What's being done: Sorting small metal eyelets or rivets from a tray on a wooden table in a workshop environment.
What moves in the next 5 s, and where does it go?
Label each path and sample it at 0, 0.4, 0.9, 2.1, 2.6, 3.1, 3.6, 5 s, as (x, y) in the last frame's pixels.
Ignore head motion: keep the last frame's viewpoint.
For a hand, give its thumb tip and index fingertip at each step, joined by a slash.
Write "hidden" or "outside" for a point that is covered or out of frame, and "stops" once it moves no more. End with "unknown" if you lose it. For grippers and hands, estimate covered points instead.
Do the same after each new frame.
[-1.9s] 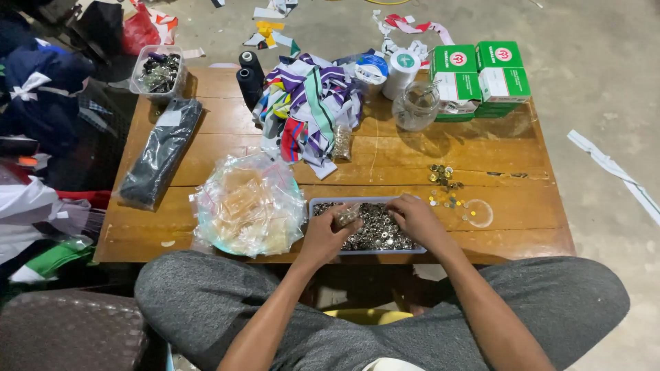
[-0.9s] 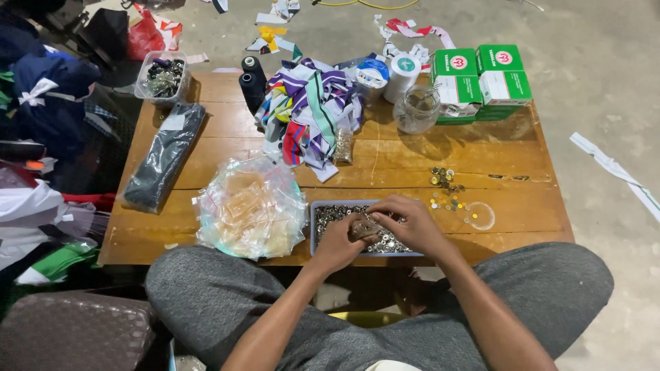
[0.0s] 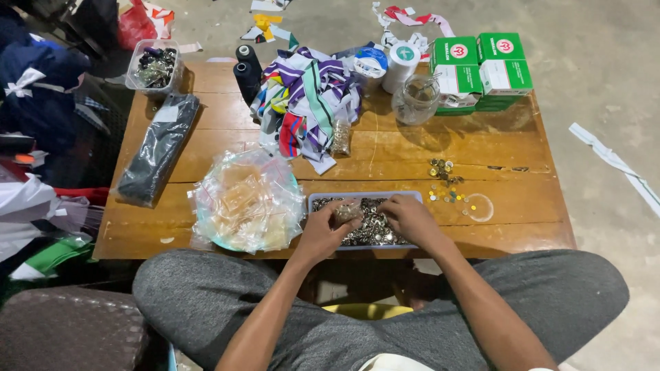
small clear bag of metal eyelets: (348, 212) (349, 218) (350, 214) (362, 224) (357, 227) (361, 228) (370, 239) (362, 223)
left hand: (361, 221)/(355, 204) (360, 229)/(358, 215) (361, 220)/(358, 215) (378, 234)/(374, 229) (364, 238)/(367, 228) (362, 240)/(373, 224) (370, 251)/(373, 242) (366, 230)/(374, 230)
right hand: (387, 219)/(381, 213) (388, 218)/(374, 211) (392, 209)/(389, 200) (379, 224)/(370, 215) (369, 234)/(361, 223) (377, 231)/(369, 224) (381, 241)/(375, 232) (375, 228)/(365, 211)

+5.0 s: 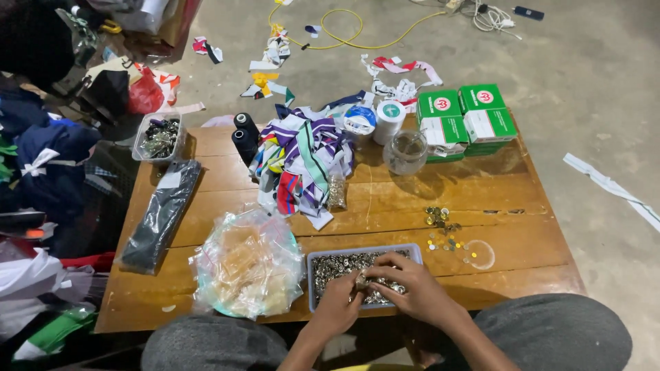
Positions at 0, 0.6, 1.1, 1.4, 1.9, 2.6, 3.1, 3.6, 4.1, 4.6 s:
left hand: (367, 288)/(374, 287) (387, 293)/(387, 279) (384, 278)/(377, 264) (375, 282)/(369, 264) (372, 280)/(369, 268) (368, 277)/(364, 267) (371, 277)/(369, 267) (375, 278)/(368, 271) (376, 293)/(376, 282) (382, 284)/(366, 285)
right hand: (374, 289)/(364, 272) (383, 289)/(373, 278) (377, 279)/(374, 276) (380, 266)/(373, 259) (396, 271)/(379, 255) (383, 278)/(376, 272) (379, 283)/(379, 276) (381, 272)/(380, 267) (380, 280)/(373, 275) (377, 285)/(373, 280)

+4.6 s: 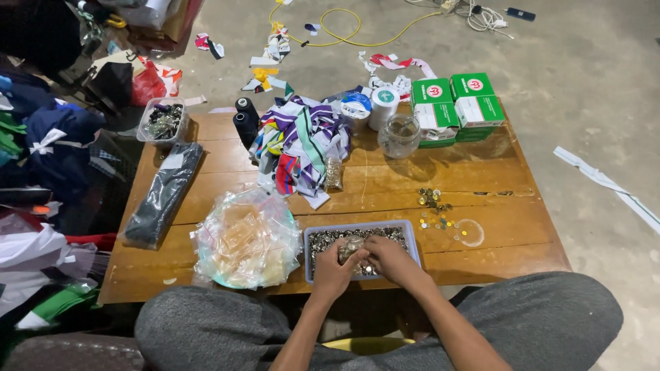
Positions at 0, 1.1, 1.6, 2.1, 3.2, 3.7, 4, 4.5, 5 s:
small clear bag of metal eyelets: (351, 249) (351, 251) (354, 252) (354, 253) (352, 250) (353, 250) (357, 248) (330, 244) (328, 248)
left hand: (372, 252)/(357, 256) (361, 248)/(358, 250) (364, 251)/(363, 250) (362, 252)/(360, 252) (363, 253)/(361, 253) (364, 248)/(362, 253) (370, 245)/(370, 253) (338, 239)/(343, 240) (340, 244)/(339, 243)
right hand: (369, 260)/(365, 255) (375, 236)/(375, 227) (378, 244)/(376, 239) (375, 248)/(370, 242) (375, 244)/(372, 239) (377, 240)/(375, 238) (376, 234)/(374, 230) (383, 241)/(377, 235) (376, 251)/(374, 244)

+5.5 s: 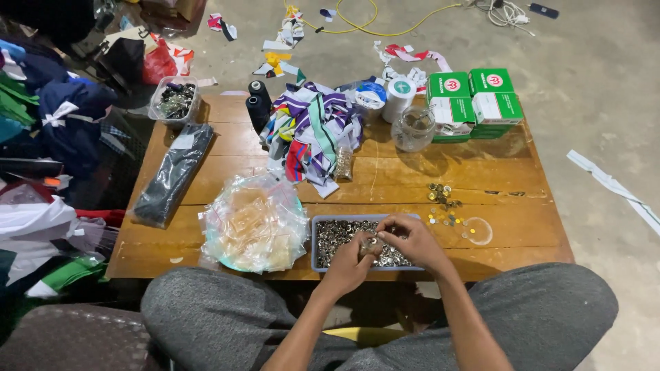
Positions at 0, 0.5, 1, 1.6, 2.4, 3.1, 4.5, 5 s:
small clear bag of metal eyelets: (371, 246) (366, 239) (352, 233) (366, 244) (351, 233) (354, 231) (344, 227) (336, 226)
left hand: (376, 256)/(377, 243) (374, 251)/(371, 229) (362, 238)/(358, 225) (379, 254)/(374, 234) (366, 234)/(357, 223) (368, 234)/(364, 222) (359, 233)/(353, 218) (349, 227)/(345, 216)
right hand: (380, 237)/(379, 231) (390, 246)/(387, 233) (389, 240)/(385, 229) (377, 236)/(370, 230) (379, 243)/(376, 235) (388, 236)/(385, 222) (384, 236)/(385, 227) (378, 237)/(377, 228)

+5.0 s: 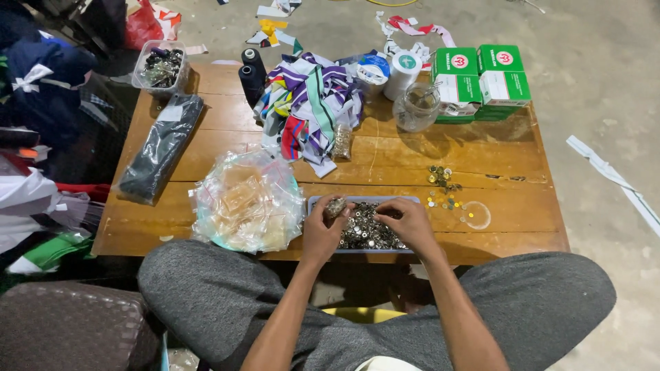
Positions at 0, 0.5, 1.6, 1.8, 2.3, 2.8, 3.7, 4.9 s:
small clear bag of metal eyelets: (334, 208) (340, 212) (358, 225) (355, 228) (356, 228) (358, 234) stops
left hand: (348, 209)/(344, 197) (351, 217)/(347, 204) (366, 231)/(366, 221) (366, 233)/(364, 221) (370, 236)/(370, 216) (366, 222)/(372, 217) stops
right hand: (376, 219)/(375, 210) (387, 221)/(388, 214) (373, 217)/(363, 208) (367, 230)/(357, 220) (365, 229)/(362, 224) (368, 226)/(363, 219) (367, 231)/(367, 223) (374, 227)/(372, 220)

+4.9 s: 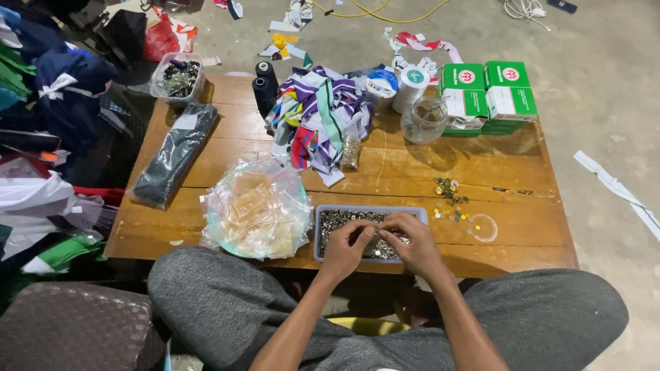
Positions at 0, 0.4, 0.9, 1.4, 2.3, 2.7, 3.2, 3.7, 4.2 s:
small clear bag of metal eyelets: (369, 242) (363, 233) (366, 160) stops
small empty clear plastic bag: hidden hidden hidden (239, 191) (352, 225) (362, 228) (369, 247) (366, 238) (366, 230)
left hand: (373, 227)/(377, 225) (368, 219)/(373, 220) (284, 195)/(278, 185) (265, 212)/(249, 191) (362, 238)/(358, 212) (368, 238)/(368, 216) (366, 248)/(375, 228) (361, 250)/(364, 226) (367, 247)/(376, 219)
right hand: (381, 235)/(379, 228) (376, 229)/(376, 225) (374, 153)/(375, 149) (376, 141)/(376, 129) (385, 226)/(370, 218) (378, 240)/(369, 230) (376, 251)/(365, 235) (391, 244)/(381, 230) (379, 247)/(367, 226)

